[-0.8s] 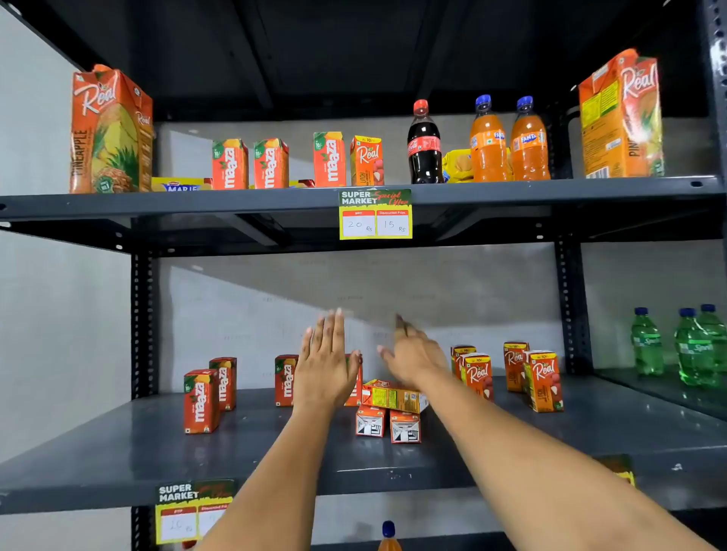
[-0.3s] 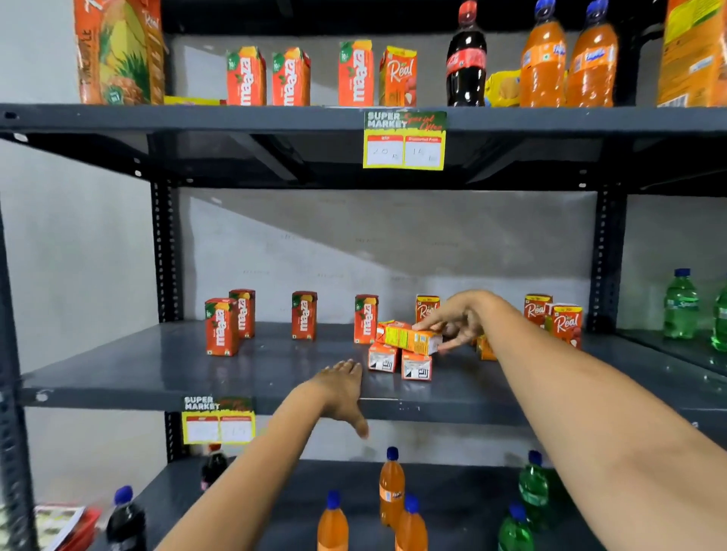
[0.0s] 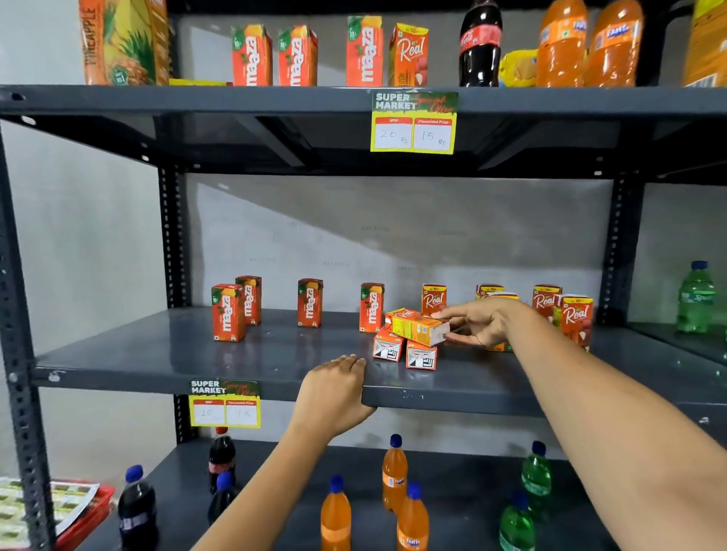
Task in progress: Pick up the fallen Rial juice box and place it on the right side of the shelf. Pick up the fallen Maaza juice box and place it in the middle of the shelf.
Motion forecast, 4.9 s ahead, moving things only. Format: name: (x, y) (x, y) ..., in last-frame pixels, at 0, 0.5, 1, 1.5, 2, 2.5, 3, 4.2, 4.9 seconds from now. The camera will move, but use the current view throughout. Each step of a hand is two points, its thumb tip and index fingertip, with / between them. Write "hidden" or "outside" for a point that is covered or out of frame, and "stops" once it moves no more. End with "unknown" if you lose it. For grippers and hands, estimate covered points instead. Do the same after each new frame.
orange Real juice box: (417, 327) (415, 287) (422, 292) (442, 321) (437, 316) stops
red Maaza juice box: (421, 356) (421, 356) (421, 356) (421, 356) (412, 346) (397, 343) (403, 304) (291, 314) (292, 313)
red Maaza juice box: (389, 345) (389, 345) (389, 345) (389, 345) (389, 345) (389, 345) (389, 345) (389, 345) (365, 334)
left hand: (377, 397)/(362, 365) (375, 404)/(360, 369) (373, 408)/(359, 373) (371, 411)/(359, 376) (374, 411)/(359, 377) (372, 406)/(359, 380) (374, 401)/(362, 372) (323, 401)/(305, 380) (350, 400)/(341, 347)
right hand: (430, 321)/(432, 328) (420, 307)/(421, 298) (429, 308)/(430, 300) (453, 328)/(460, 326) (411, 334)/(435, 340) (404, 333)/(417, 332) (414, 312)/(417, 303) (302, 323)/(306, 317) (345, 345)/(367, 342)

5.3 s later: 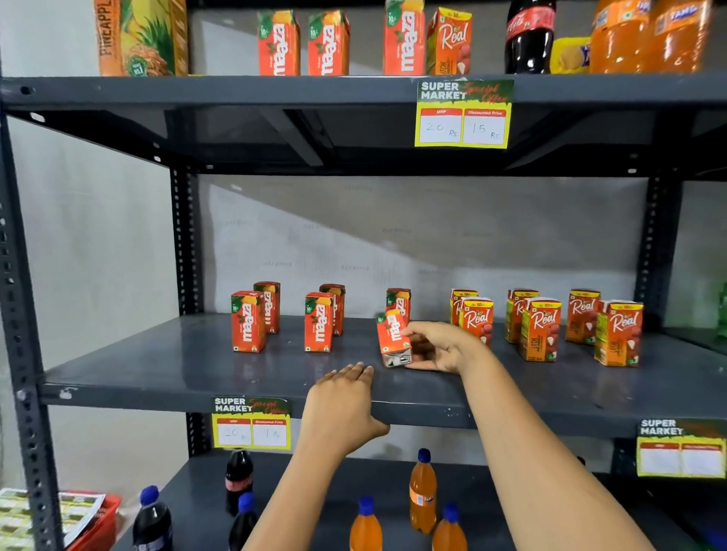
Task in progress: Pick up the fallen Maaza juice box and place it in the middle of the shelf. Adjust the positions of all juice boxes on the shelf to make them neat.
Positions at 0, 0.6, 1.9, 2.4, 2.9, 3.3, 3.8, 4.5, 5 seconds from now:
red Maaza juice box: (394, 339) (412, 299) (400, 325) (401, 321) (398, 323) stops
left hand: (387, 416)/(373, 358) (387, 422)/(369, 378) (375, 363)/(352, 369) (335, 348)/(296, 336) (334, 347)/(307, 341) (339, 347)/(309, 340) (338, 347)/(310, 341) (440, 371)/(416, 365) (495, 357)/(444, 343)
right hand: (394, 336)/(399, 342) (434, 308)/(419, 295) (401, 354)/(417, 341) (383, 349)/(420, 344) (380, 350)/(416, 345) (381, 350)/(418, 344) (381, 350)/(419, 343) (442, 365)/(469, 372) (517, 351)/(552, 350)

